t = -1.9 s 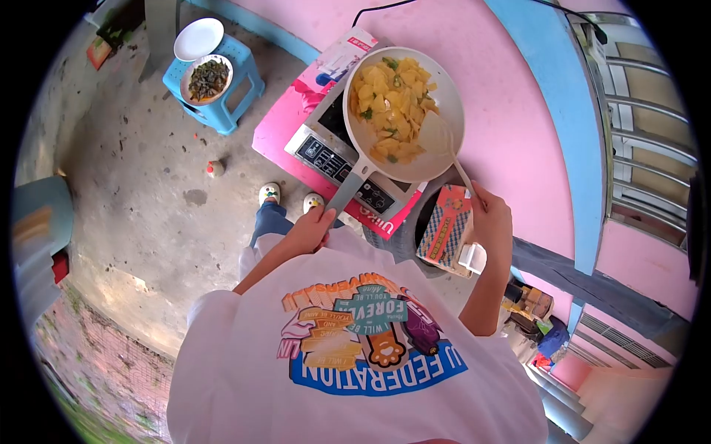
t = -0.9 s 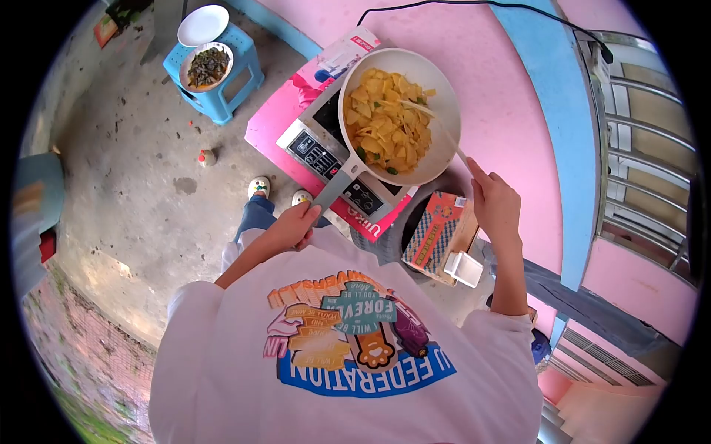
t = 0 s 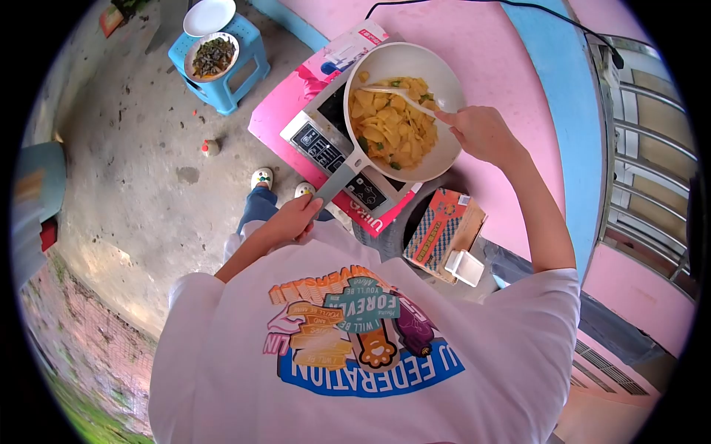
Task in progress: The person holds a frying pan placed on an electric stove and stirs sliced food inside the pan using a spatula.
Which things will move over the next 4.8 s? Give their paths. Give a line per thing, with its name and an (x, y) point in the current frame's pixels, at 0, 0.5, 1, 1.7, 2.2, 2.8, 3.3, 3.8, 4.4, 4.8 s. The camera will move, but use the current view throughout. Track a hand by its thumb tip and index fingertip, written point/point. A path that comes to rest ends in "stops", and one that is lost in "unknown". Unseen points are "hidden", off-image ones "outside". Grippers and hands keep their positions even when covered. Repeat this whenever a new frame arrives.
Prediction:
cream plastic spatula: (407, 98) (413, 174) (445, 136) (446, 123) (446, 139) (463, 159) (428, 135) (450, 113) (432, 165) (434, 137)
white frying pan with grey handle: (404, 113) (405, 113) (409, 113) (412, 116) (413, 116) (417, 119) (418, 119) (418, 120) (412, 117) (410, 116)
right hand: (461, 127)/(443, 114) (457, 226)/(447, 199) (479, 181)/(476, 169) (477, 162)/(471, 146) (466, 150)/(459, 153) (496, 186)/(491, 180) (440, 150)/(431, 145) (458, 160)/(458, 140) (472, 219)/(461, 192) (449, 189)/(450, 165)

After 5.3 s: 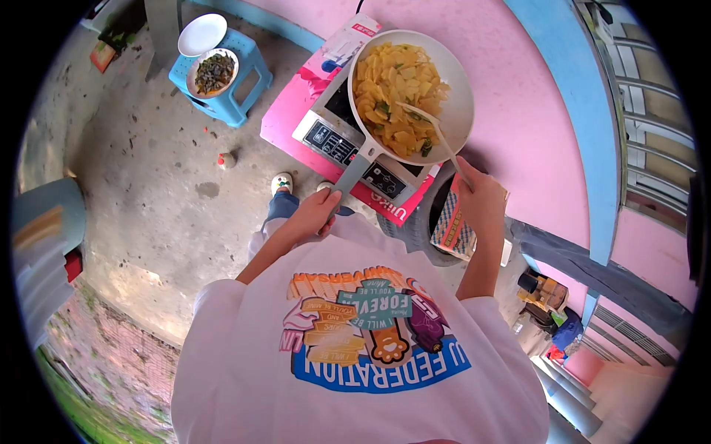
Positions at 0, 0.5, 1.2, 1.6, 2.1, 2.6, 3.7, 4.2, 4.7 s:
cream plastic spatula: (434, 123) (431, 124) (420, 87) (417, 82) (434, 78) (418, 124) (468, 115) (449, 112) (477, 140)
right hand: (462, 180)/(460, 157) (464, 176)/(456, 152) (466, 126)/(449, 107) (468, 105)/(454, 96) (492, 128)/(478, 106) (430, 168)/(432, 146) (518, 137)/(515, 140) (471, 131)/(468, 135) (499, 140)/(502, 144)

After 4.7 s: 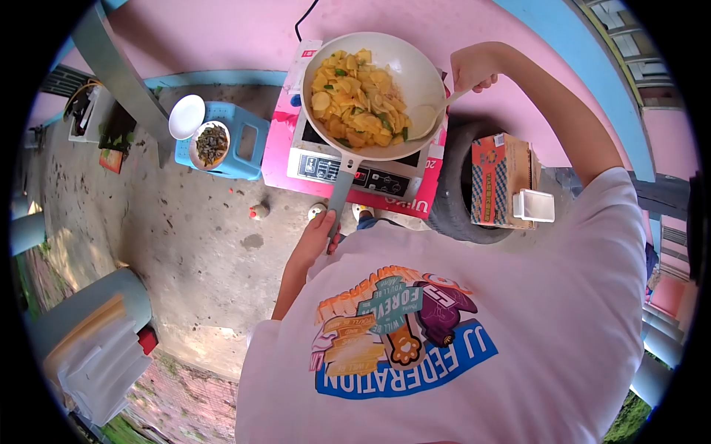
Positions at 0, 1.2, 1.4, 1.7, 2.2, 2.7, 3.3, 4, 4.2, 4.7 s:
cream plastic spatula: (437, 109) (377, 86) (392, 124) (399, 137) (369, 96) (415, 115) (408, 120) (389, 109) (386, 127) (384, 114)
right hand: (458, 98)/(463, 100) (426, 136)/(418, 124) (458, 164)/(437, 146) (453, 173)/(437, 149) (420, 145)/(402, 122) (463, 168)/(449, 143) (445, 163)/(435, 142) (434, 156)/(424, 135) (430, 170)/(417, 147) (429, 161)/(419, 137)

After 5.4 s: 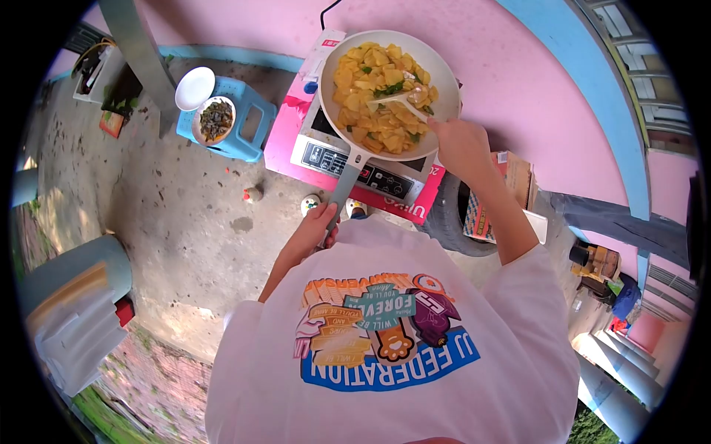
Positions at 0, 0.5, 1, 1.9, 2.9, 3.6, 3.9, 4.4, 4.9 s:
cream plastic spatula: (403, 101) (387, 93) (384, 95) (424, 84) (445, 133) (407, 154) (369, 127) (411, 153) (402, 101)
right hand: (447, 134)/(441, 124) (424, 116)/(426, 117) (426, 110)/(423, 106) (479, 101)/(466, 93) (507, 166)/(489, 145) (452, 196)/(442, 176) (375, 184)/(379, 161) (461, 179)/(450, 167) (438, 138)/(437, 134)

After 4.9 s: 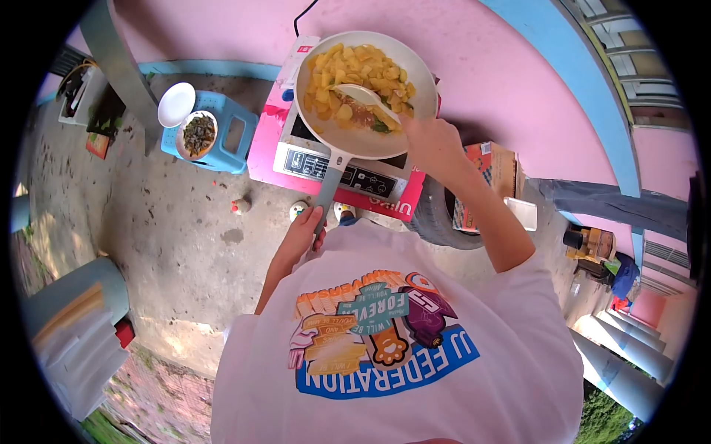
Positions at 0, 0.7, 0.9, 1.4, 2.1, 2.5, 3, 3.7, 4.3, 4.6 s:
cream plastic spatula: (374, 100) (392, 87) (405, 92) (424, 111) (383, 147) (364, 126) (372, 114) (388, 102) (359, 103) (381, 139)
right hand: (413, 133)/(412, 129) (421, 97)/(423, 102) (454, 96)/(455, 100) (445, 112)/(455, 117) (425, 185)/(417, 169) (382, 173)/(381, 145) (385, 147)/(386, 136) (413, 152)/(411, 135) (377, 152)/(376, 148) (422, 172)/(411, 156)

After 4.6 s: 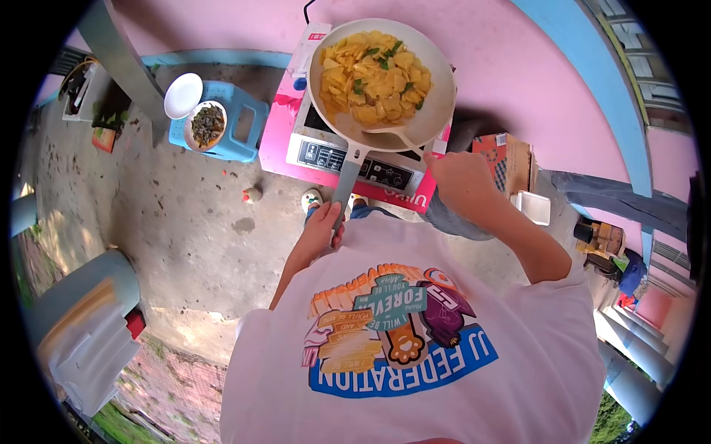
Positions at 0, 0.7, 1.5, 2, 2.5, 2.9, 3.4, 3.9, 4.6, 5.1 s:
cream plastic spatula: (401, 134) (376, 122) (369, 121) (369, 115) (366, 107) (349, 124) (441, 59) (378, 84) (412, 90) (429, 118)
right hand: (444, 170)/(432, 153) (422, 157)/(421, 157) (412, 159)/(409, 158) (412, 148)/(411, 146) (416, 143)/(400, 128) (397, 146)/(393, 144) (482, 78)/(477, 74) (462, 114)/(432, 99) (457, 133)/(446, 113) (467, 167)/(455, 144)

